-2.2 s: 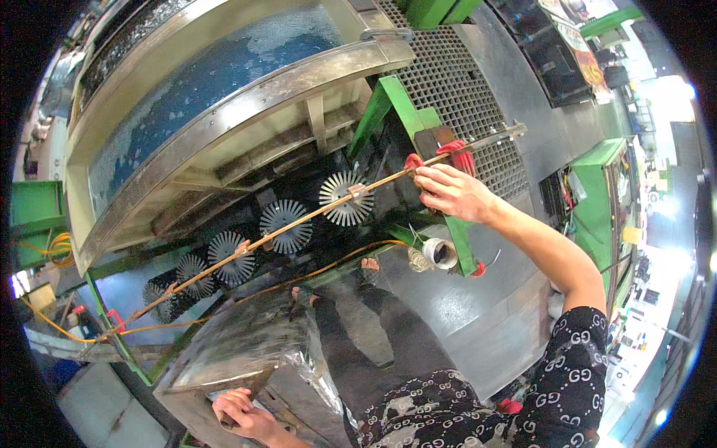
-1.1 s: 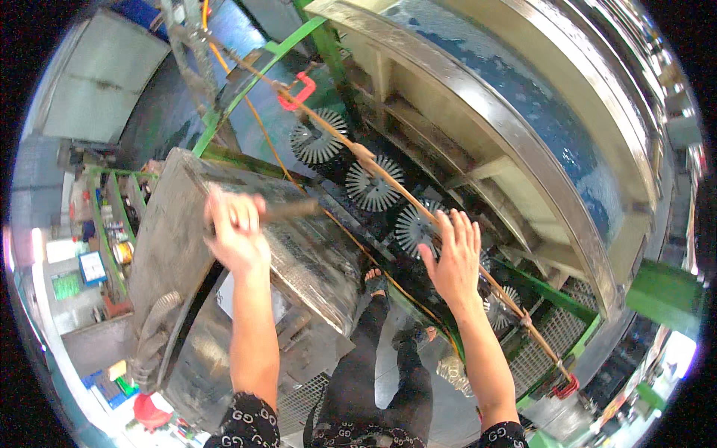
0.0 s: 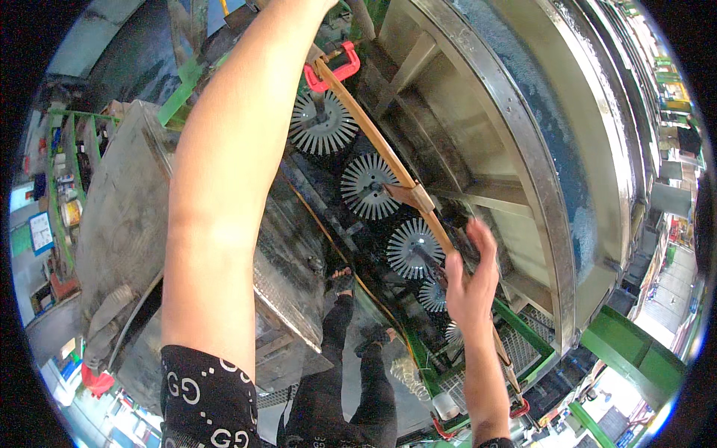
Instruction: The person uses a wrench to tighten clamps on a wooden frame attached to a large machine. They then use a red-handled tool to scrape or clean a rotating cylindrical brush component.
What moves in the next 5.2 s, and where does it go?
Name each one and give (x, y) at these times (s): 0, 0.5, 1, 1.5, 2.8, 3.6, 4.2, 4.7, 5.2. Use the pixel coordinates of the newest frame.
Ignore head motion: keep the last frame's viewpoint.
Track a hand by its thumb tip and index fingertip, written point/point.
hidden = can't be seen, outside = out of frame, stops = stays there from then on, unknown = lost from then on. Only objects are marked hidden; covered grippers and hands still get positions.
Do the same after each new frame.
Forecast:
short metal pipe wrench: (361, 17) (333, 9) (368, 8) (514, 101) (461, 87) (319, 383) (388, 398) (411, 444) outside
red C-clamp: (334, 69) (340, 72) (341, 71) (341, 72) (335, 74) (522, 375) (509, 396) (512, 401) hidden
left hand: outside outside outside (488, 89)/(500, 75) (442, 77)/(460, 71) (310, 386)/(304, 380) (384, 400)/(384, 397) outside outside
right hand: (450, 246)/(475, 219) (347, 60)/(343, 74) (348, 63)/(353, 74) (345, 67)/(355, 70) (351, 64)/(361, 65) (515, 384)/(519, 382) (504, 408)/(508, 405) (511, 389)/(522, 383) outside/(421, 447)

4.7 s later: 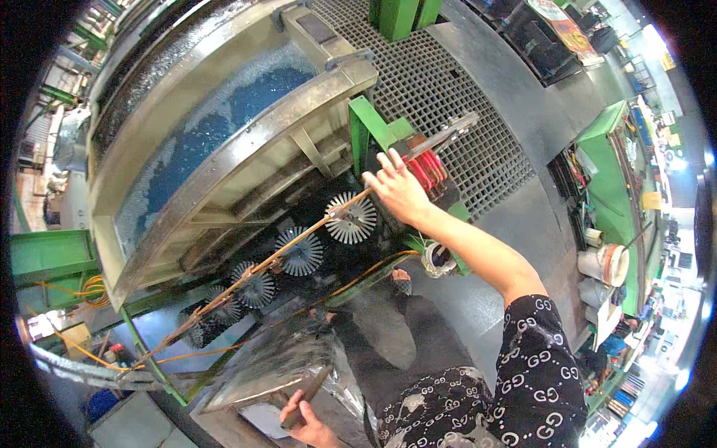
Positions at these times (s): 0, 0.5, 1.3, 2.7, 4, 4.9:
short metal pipe wrench: (307, 396) (360, 410) (528, 257) (447, 235) hidden hidden
left hand: (303, 404)/(294, 404) (393, 417)/(387, 420) (415, 397)/(411, 405) (477, 420)/(476, 423) (407, 392)/(405, 394) (363, 225)/(348, 217)
right hand: (381, 189)/(369, 172) (382, 371)/(366, 374) (531, 275)/(527, 268) (449, 204)/(434, 220) (514, 322)/(518, 313) (451, 90)/(447, 91)

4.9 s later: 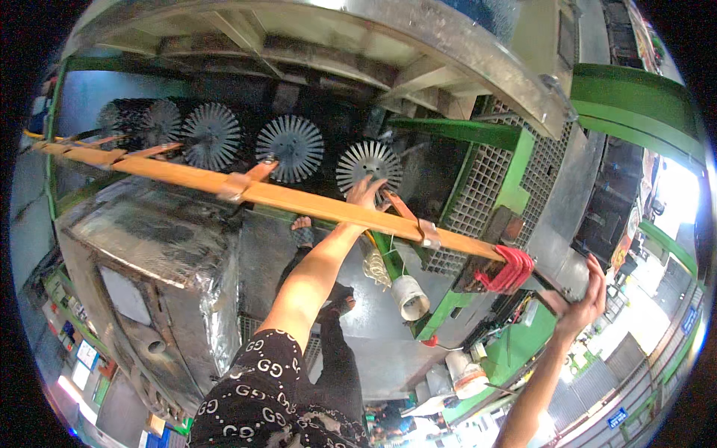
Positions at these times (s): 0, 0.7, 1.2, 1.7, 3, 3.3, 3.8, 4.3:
cylindrical brush-like rack with copper hook: (370, 174) (369, 198) (366, 261) (370, 414) (313, 392) (290, 423) outside outside
red air blow gun with coiled hose: (431, 339) (431, 339) (431, 339) (431, 339) (407, 303) (431, 313) (393, 337) (378, 324)
left hand: (383, 202)/(380, 180) (391, 217)/(382, 225) (371, 274)/(361, 284) outside outside outside outside outside
right hand: (596, 276)/(589, 262) (580, 264)/(574, 254) (566, 238)/(563, 234) (420, 375)/(420, 367) (396, 312)/(413, 296) (419, 318)/(425, 308) (387, 354)/(390, 348) (374, 345)/(371, 333)

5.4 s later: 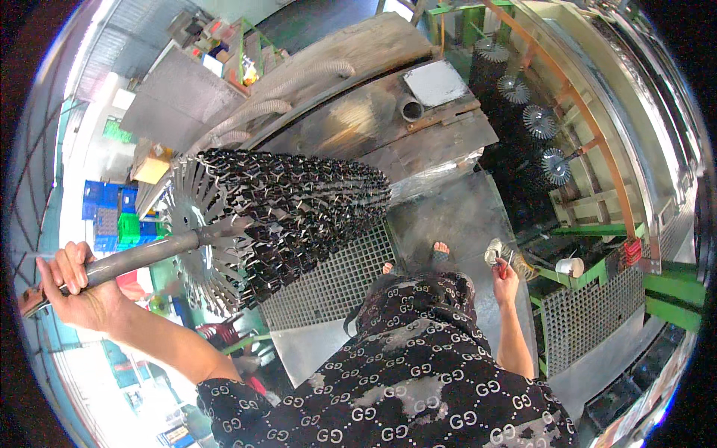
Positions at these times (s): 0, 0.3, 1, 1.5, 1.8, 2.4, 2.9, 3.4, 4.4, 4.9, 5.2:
cylindrical brush-like rack with copper hook: (263, 222) (262, 211) (260, 198) (244, 154) (241, 153) (231, 174) (263, 166) (263, 161) (247, 162) (267, 159) (271, 161)
red air blow gun with coiled hose: (501, 264) (495, 270) (490, 268) (475, 207) (503, 154) (393, 57) (388, 52) (390, 62) (391, 67) (408, 60) (415, 64)
left hand: (46, 261)/(58, 286) (51, 223)/(61, 248) (50, 192)/(55, 217) (89, 77)/(91, 99) (114, 35)/(121, 48) (107, 41)/(121, 64) (120, 30)/(128, 50) (131, 12)/(138, 34) (128, 15)/(131, 43) (140, 10)/(148, 34) (153, 2)/(162, 24)
right hand: (497, 266)/(497, 260) (487, 273)/(489, 265) (485, 270)/(486, 260) (466, 215)/(468, 199) (475, 184)/(476, 152) (362, 120)/(353, 62) (400, 82)/(372, 34) (392, 93)/(366, 42) (383, 103)/(367, 52) (418, 95)/(391, 44) (419, 104)/(399, 49)

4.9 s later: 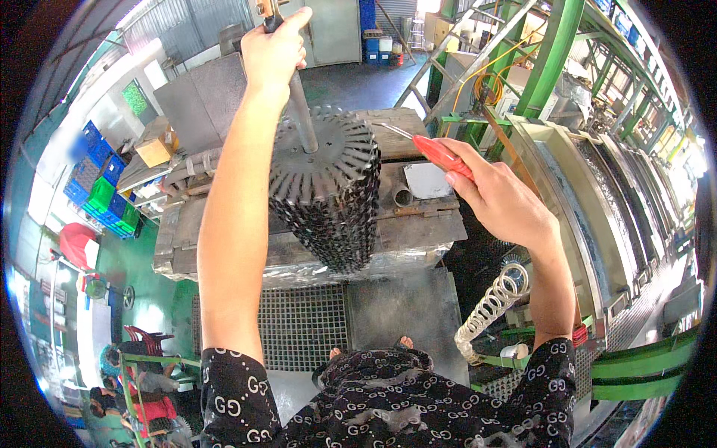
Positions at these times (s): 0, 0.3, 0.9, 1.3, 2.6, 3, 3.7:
cylindrical brush-like rack with copper hook: (325, 186) (328, 189) (322, 196) (320, 195) (313, 194) (309, 197) (294, 191)
red air blow gun with coiled hose: (440, 156) (446, 161) (444, 174) (444, 173) (452, 181) (450, 187) (429, 193)
left hand: (302, 14)/(293, 37) (315, 17)/(308, 39) (305, 14)/(293, 35) (305, 17)/(302, 39) (292, 9)/(279, 29) (291, 13)/(274, 30) (267, 10)/(262, 36)
right hand: (453, 177)/(445, 144) (456, 182)/(451, 148) (457, 197)/(453, 160) (456, 199)/(450, 161) (462, 204)/(457, 169) (462, 211)/(454, 175) (444, 220)/(435, 182)

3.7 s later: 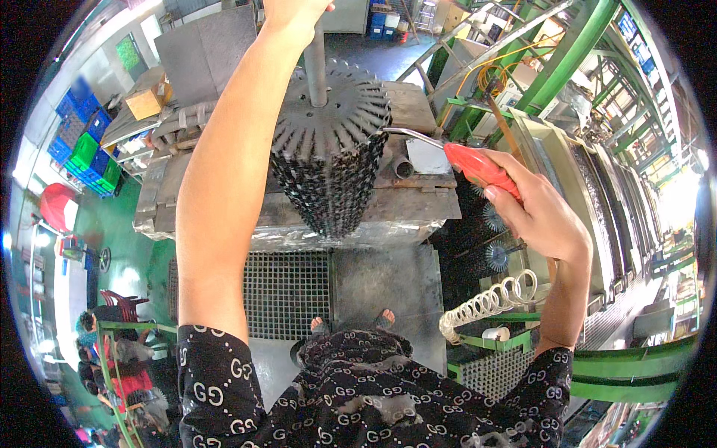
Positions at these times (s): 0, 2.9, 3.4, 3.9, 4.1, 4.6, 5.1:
cylindrical brush-like rack with copper hook: (329, 143) hidden hidden (329, 165) (314, 160) stops
red air blow gun with coiled hose: (476, 166) (373, 244) (367, 261) (377, 296) (366, 256) (359, 263) (361, 291)
right hand: (489, 192)/(481, 156) (358, 269)/(380, 228) (363, 280)/(374, 245) (377, 310)/(376, 280) (360, 282)/(376, 240) (347, 283)/(363, 241) (363, 307)/(360, 278)

